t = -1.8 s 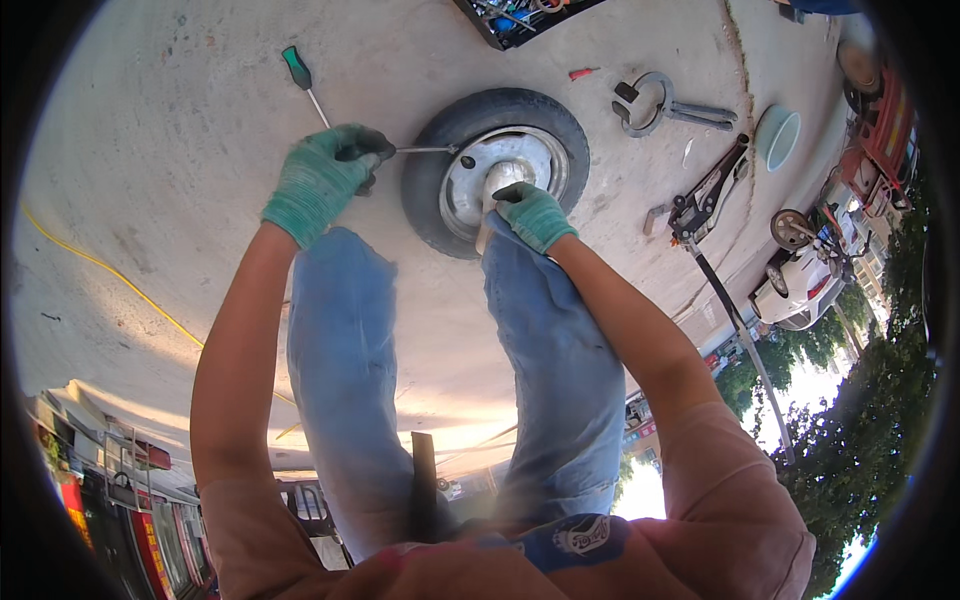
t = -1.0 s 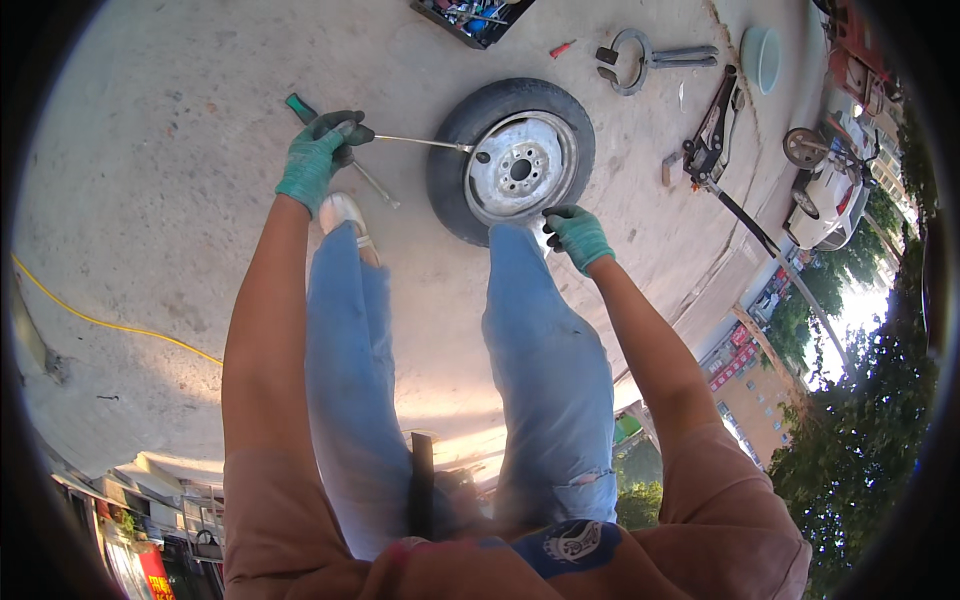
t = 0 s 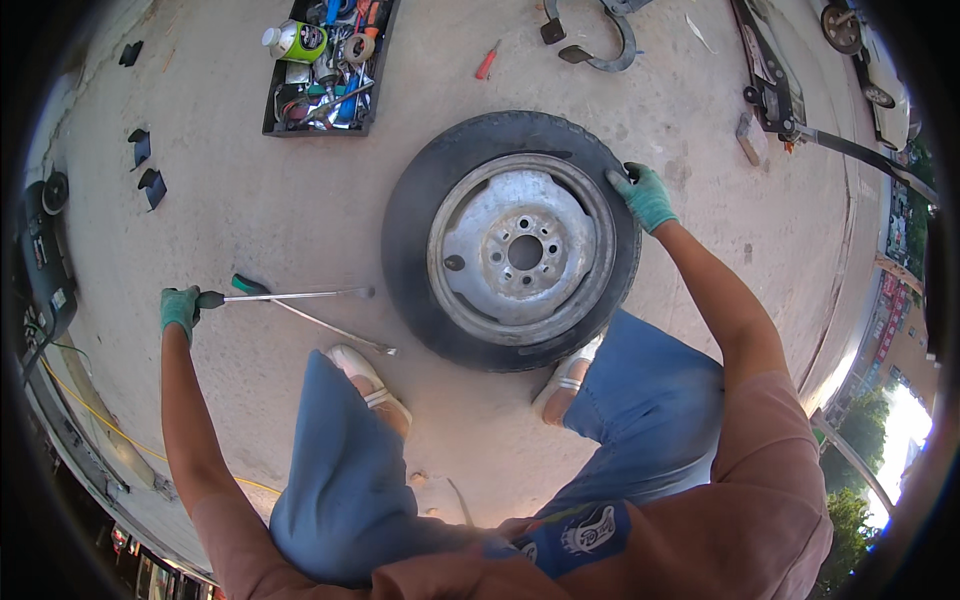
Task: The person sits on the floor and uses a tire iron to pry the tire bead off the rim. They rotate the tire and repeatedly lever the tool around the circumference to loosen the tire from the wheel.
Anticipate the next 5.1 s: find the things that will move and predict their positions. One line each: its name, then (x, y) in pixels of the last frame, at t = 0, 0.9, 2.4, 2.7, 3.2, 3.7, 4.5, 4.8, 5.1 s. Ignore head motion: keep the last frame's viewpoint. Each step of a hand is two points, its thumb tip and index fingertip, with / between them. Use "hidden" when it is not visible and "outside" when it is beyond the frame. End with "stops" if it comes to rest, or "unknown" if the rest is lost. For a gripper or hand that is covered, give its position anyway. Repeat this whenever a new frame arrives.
black tire on silver steel rim: (514, 243) (525, 242) (517, 262) (555, 273) (641, 251) (555, 172) (583, 227) (564, 183) (531, 161)
tire iron with green and black handle: (278, 295) hidden (349, 356) stops
left hand: (193, 286)/(184, 288) (489, 136)/(472, 123) (474, 189)/(446, 118) (421, 299)/(370, 158) (569, 300)/(660, 135) (431, 263)/(391, 57) (529, 323)/(594, 172) (449, 223)/(411, 65) (419, 237)/(354, 32)
right hand: (610, 173)/(628, 165) (564, 163)/(584, 145) (626, 256)/(627, 223) (675, 351)/(711, 265) (680, 314)/(738, 223) (669, 243)/(713, 140) (663, 268)/(720, 205) (684, 263)/(760, 156) (650, 249)/(709, 148)

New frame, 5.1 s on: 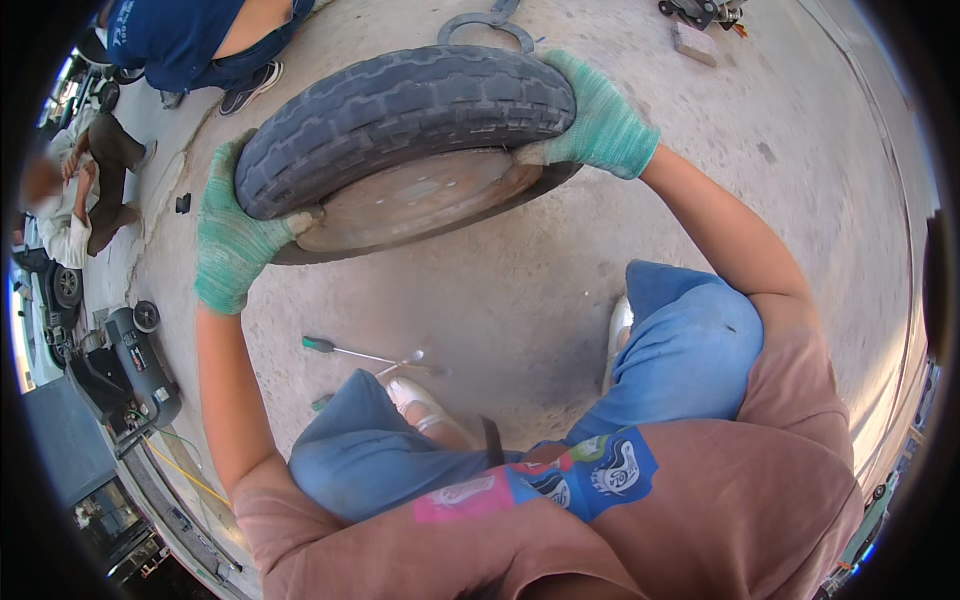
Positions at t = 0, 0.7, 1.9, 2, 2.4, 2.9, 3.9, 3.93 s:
black tire on silver steel rim: (413, 156) (415, 180) (376, 191) (375, 196) (383, 177) (425, 168) (412, 184) (407, 185)
left hand: (323, 215)/(259, 137) (401, 236)/(338, 110) (327, 219)/(263, 169) (315, 229)/(251, 184) (312, 279)/(213, 217) (365, 276)/(302, 154) (333, 214)/(263, 158) (330, 222)/(258, 166)
right hand: (519, 157)/(521, 59) (457, 185)/(386, 67) (492, 163)/(466, 52) (472, 160)/(446, 63) (521, 140)/(487, 9) (533, 161)/(481, 13) (530, 161)/(518, 79) (530, 160)/(518, 76)

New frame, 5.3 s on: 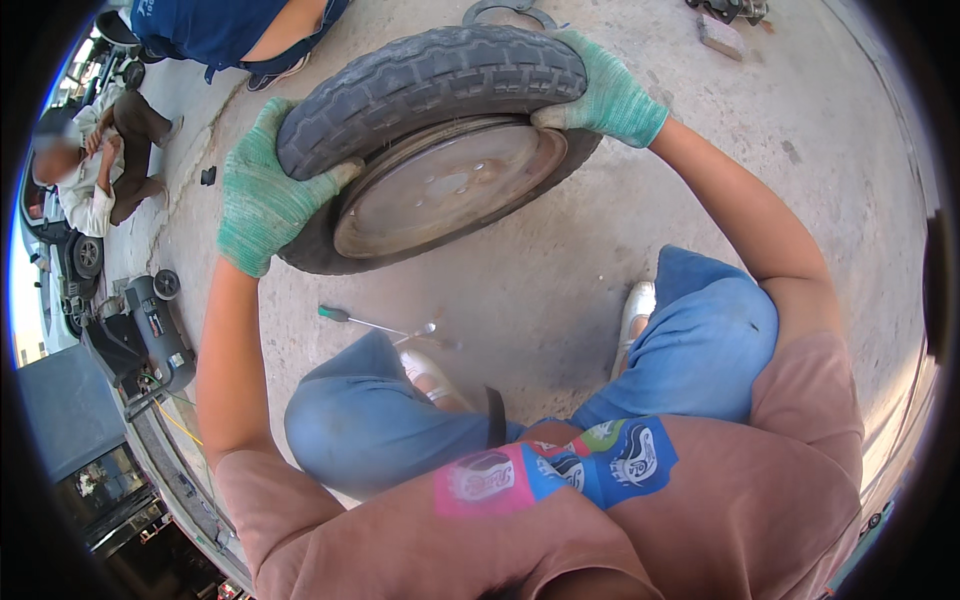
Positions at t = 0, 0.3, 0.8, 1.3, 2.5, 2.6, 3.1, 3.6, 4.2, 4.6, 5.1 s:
black tire on silver steel rim: (438, 153) (439, 149) (412, 151) (424, 151) (395, 179) (417, 183) (418, 185) (464, 195) (470, 230) (520, 248) (547, 223)
left hand: (356, 168)/(303, 108) (339, 229)/(265, 165) (377, 245)/(306, 127) (382, 210)/(324, 104) (339, 293)/(273, 187) (338, 288)/(270, 181) (338, 238)/(278, 183) (412, 250)/(392, 217) (433, 311)/(441, 309) (471, 347)/(484, 347) (544, 347)/(554, 355)
right hand: (534, 123)/(530, 44) (523, 117)/(526, 35) (469, 143)/(420, 42) (511, 162)/(490, 48) (529, 182)/(491, 66) (531, 183)/(515, 75) (502, 160)/(510, 80) (459, 127)/(443, 78) (460, 112)/(479, 97) (610, 144)/(613, 174) (576, 102)/(601, 120)

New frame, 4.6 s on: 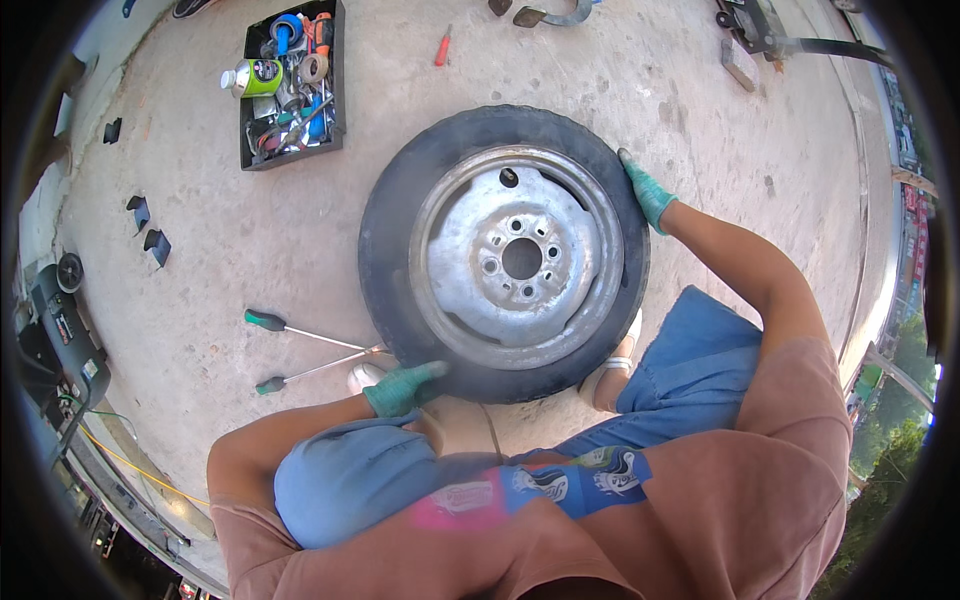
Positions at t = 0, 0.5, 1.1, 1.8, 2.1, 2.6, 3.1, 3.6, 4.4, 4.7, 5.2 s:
black tire on silver steel rim: (507, 253) (538, 227) (538, 230) (540, 234) (537, 234) (535, 233) (543, 235) stops
tire iron with green and black handle: (319, 369) (319, 369) (319, 369) (319, 369) (319, 369) (319, 369) (319, 369) (319, 369) (319, 369) (319, 369) (309, 303)
left hand: (444, 365)/(453, 360) (543, 382)/(539, 378) (420, 140)/(407, 155) (443, 161)/(433, 162) (446, 153)/(434, 156) (466, 142)/(438, 136) (469, 189)/(426, 170) (468, 197)/(429, 171) (335, 229)/(328, 216) (271, 338)/(267, 331) (292, 364)/(288, 355)
right hand: (621, 151)/(606, 176) (604, 99)/(613, 120) (475, 119)/(501, 110) (478, 135)/(499, 123) (478, 132)/(499, 119) (487, 154)/(497, 132) (495, 168)/(501, 151) (495, 170)/(501, 154) (454, 179)/(456, 167) (347, 379)/(346, 375) (347, 363)/(346, 356)

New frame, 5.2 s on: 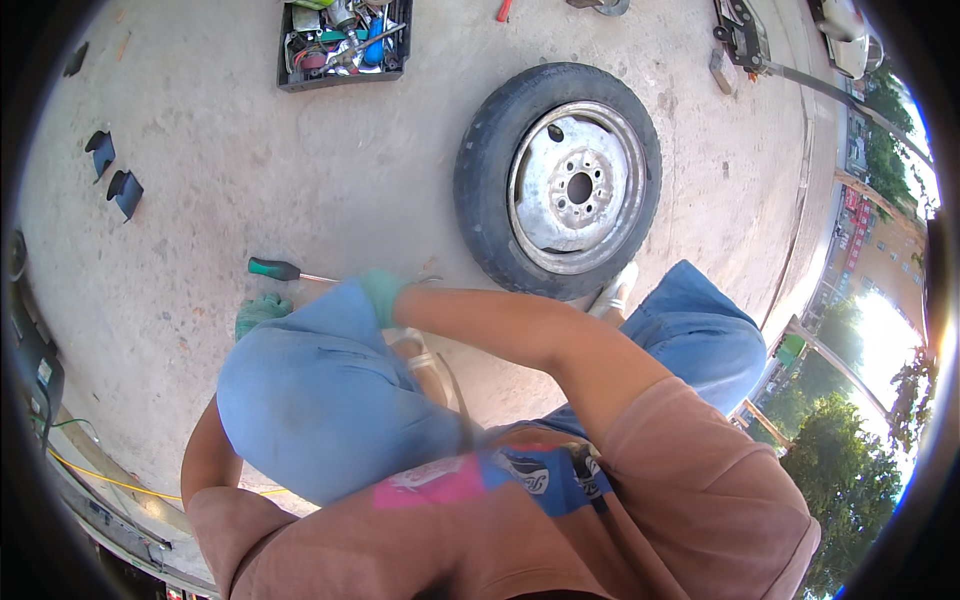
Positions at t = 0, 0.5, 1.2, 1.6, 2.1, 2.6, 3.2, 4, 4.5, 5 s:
tire iron with green and black handle: (418, 186) (446, 61) outside outside outside outside outside (669, 36) (666, 27) (681, 59)
left hand: (291, 322)/(283, 312) (382, 52)/(382, 22) (534, 78)/(511, 38) (556, 110)/(527, 70) (554, 111)/(528, 77) (555, 111)/(529, 78) (555, 113)/(526, 79) (558, 111)/(529, 76) (554, 104)/(526, 75) (557, 92)/(529, 70)
right hand: (363, 312)/(358, 304) (458, 104)/(458, 77) outside outside outside outside outside outside (708, 17)/(712, 15) (732, 67)/(726, 62)

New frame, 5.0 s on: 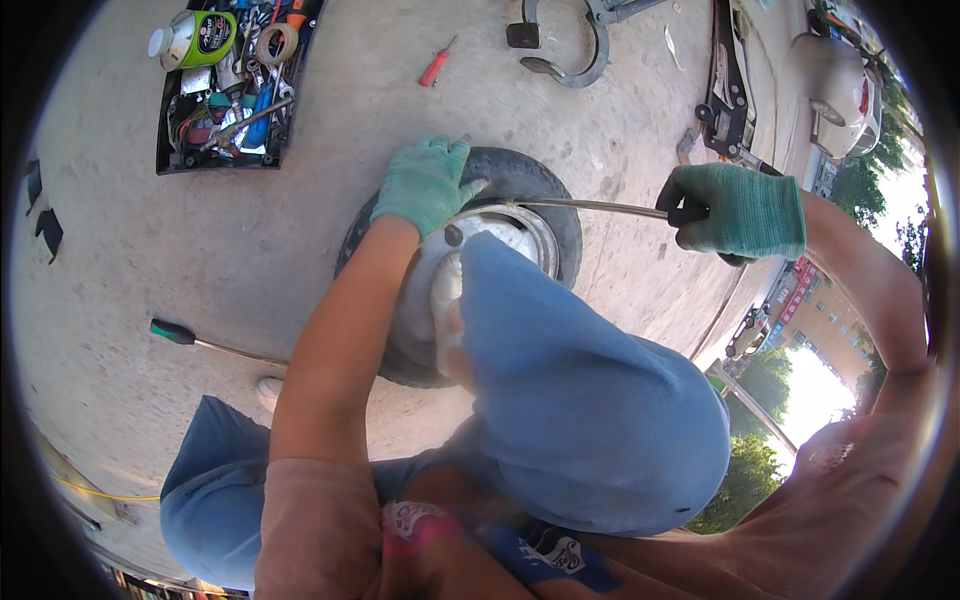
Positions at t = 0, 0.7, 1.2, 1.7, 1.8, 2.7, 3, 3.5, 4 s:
tire iron with green and black handle: (630, 210) (649, 165) (640, 218) (612, 174) (607, 195) (564, 251) (551, 260) (610, 227) (604, 237)
left hand: (480, 185)/(458, 147) (476, 198)/(441, 154) (472, 188)/(446, 148) (498, 118)/(513, 145) (564, 142)/(568, 180) (550, 248)/(577, 234) (542, 269)/(575, 254) (602, 207)/(627, 215) (629, 211)/(635, 210)
right hand: (692, 240)/(689, 223) (691, 177)/(689, 171) (685, 254)/(684, 244) (652, 211)/(669, 212) (639, 224)/(653, 226) (532, 250)/(534, 247) (540, 278)/(542, 284) (621, 237)/(614, 253) (572, 224)/(573, 227)

